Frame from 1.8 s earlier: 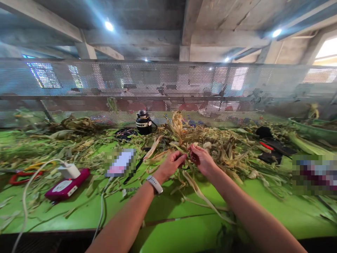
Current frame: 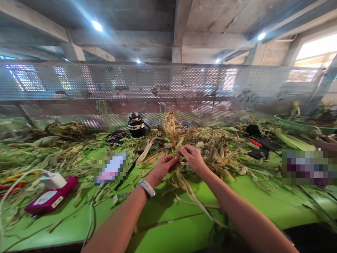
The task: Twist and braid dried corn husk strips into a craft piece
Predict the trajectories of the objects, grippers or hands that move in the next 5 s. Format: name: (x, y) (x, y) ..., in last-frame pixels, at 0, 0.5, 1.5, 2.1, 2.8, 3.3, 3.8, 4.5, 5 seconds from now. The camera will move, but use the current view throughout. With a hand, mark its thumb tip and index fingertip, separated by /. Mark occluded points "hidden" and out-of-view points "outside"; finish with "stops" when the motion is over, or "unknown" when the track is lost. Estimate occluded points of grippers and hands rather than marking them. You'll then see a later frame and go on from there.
corn husk braid: (178, 151) (176, 151) (174, 148) (173, 148) (170, 148) (167, 150) (169, 150) (176, 149) (176, 149)
left hand: (181, 158)/(176, 165) (180, 158)/(174, 164) (170, 150)/(170, 151) (171, 152)/(170, 153) (166, 148)/(166, 148) (167, 149)/(165, 149) (169, 151)/(168, 153) (177, 157)/(175, 154) (179, 157)/(177, 154)
right hand: (179, 148)/(181, 156) (178, 150)/(183, 158) (191, 139)/(191, 144) (175, 155)/(176, 158) (177, 155)/(176, 154) (170, 166)/(171, 169) (173, 158)/(175, 162) (181, 149)/(183, 155) (182, 148)/(183, 153)

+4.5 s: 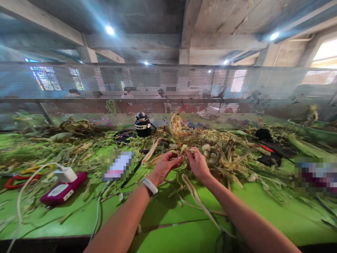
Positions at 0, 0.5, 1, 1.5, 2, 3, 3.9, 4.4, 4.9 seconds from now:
left hand: (183, 159)/(181, 156) (185, 159)/(183, 156) (183, 158)/(180, 156) (175, 154)/(174, 152) (180, 159)/(182, 157) (182, 157)/(180, 152) stops
right hand: (187, 151)/(188, 157) (188, 150)/(189, 155) (186, 151)/(186, 156) (179, 159)/(180, 161) (185, 152)/(185, 155) (185, 152)/(185, 155) (183, 155)/(184, 158) (182, 155)/(184, 158) (182, 155)/(183, 154)

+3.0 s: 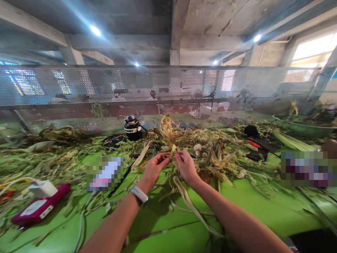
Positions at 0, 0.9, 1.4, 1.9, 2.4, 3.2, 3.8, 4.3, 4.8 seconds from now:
corn husk braid: (173, 152) (170, 153) (169, 153) (170, 153) (165, 153) (170, 154) (168, 152) (169, 155) (169, 155)
left hand: (171, 159)/(170, 154) (169, 157)/(168, 157) (168, 157)/(168, 156) (170, 159)/(170, 155) (164, 155)/(160, 153) (168, 162)/(171, 159) (167, 157)/(162, 156) (171, 160)/(164, 158) (173, 163)/(166, 160)
right hand: (175, 153)/(176, 157) (173, 157)/(174, 160) (172, 157)/(174, 159) (172, 157)/(174, 156) (170, 163)/(168, 162) (174, 156)/(173, 158) (176, 153)/(176, 149) (171, 156)/(174, 158) (170, 159)/(174, 156)

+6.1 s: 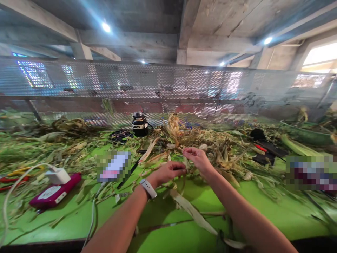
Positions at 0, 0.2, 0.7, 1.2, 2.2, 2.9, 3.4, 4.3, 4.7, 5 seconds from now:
corn husk braid: (184, 157) (185, 158) (185, 155) (184, 154) (178, 151) (171, 152) (177, 152) (177, 157) (183, 158) (180, 153)
left hand: (189, 172)/(186, 175) (189, 172)/(187, 174) (187, 163)/(186, 168) (184, 159)/(180, 165) (176, 150)/(177, 152) (169, 148)/(170, 147) (177, 153)/(176, 155) (186, 167)/(180, 173) (189, 169)/(185, 176) (184, 161)/(181, 166)
right hand: (183, 152)/(184, 154) (185, 151)/(185, 153) (188, 145)/(189, 154) (190, 143)/(191, 155) (182, 156)/(183, 160) (170, 170)/(172, 178) (181, 153)/(183, 165) (180, 155)/(176, 158) (181, 152)/(180, 154) (183, 150)/(180, 154)

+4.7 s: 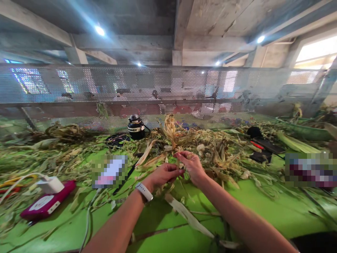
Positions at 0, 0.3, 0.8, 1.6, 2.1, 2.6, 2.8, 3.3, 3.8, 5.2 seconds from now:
corn husk braid: (179, 160) (176, 156) (177, 156) (174, 152) (168, 153) (171, 155) (172, 155) (173, 153) (170, 154) (176, 152)
left hand: (185, 171)/(182, 178) (180, 163)/(178, 168) (177, 160)/(179, 167) (168, 151)/(172, 151) (165, 151)/(167, 150) (171, 161)/(175, 156) (170, 161)/(175, 158) (175, 157)/(171, 155) (170, 157)/(170, 156) (173, 157)/(173, 156)
right hand: (177, 154)/(176, 156) (179, 152)/(176, 157) (181, 150)/(179, 156) (183, 149)/(180, 156) (169, 166)/(171, 171) (175, 158)/(174, 160) (177, 156)/(176, 159) (177, 156)/(179, 158) (175, 162)/(175, 164) (179, 154)/(178, 157)

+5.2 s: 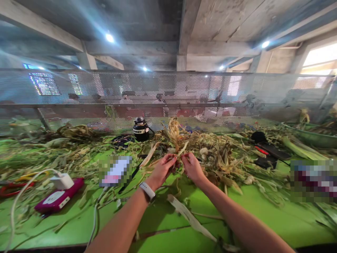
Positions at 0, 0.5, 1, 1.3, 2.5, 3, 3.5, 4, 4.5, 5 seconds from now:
corn husk braid: (179, 155) (175, 153) (178, 154) (181, 155) (176, 157) (178, 158) (180, 158) (180, 159) (182, 160) (183, 160)
left hand: (176, 159)/(177, 159) (172, 155)/(169, 154) (178, 161)/(178, 160) (181, 162)/(180, 162) (179, 162)/(177, 160) (179, 162)/(176, 159) (182, 166)/(179, 167) (181, 167)/(182, 167) (184, 170)/(185, 170) unknown

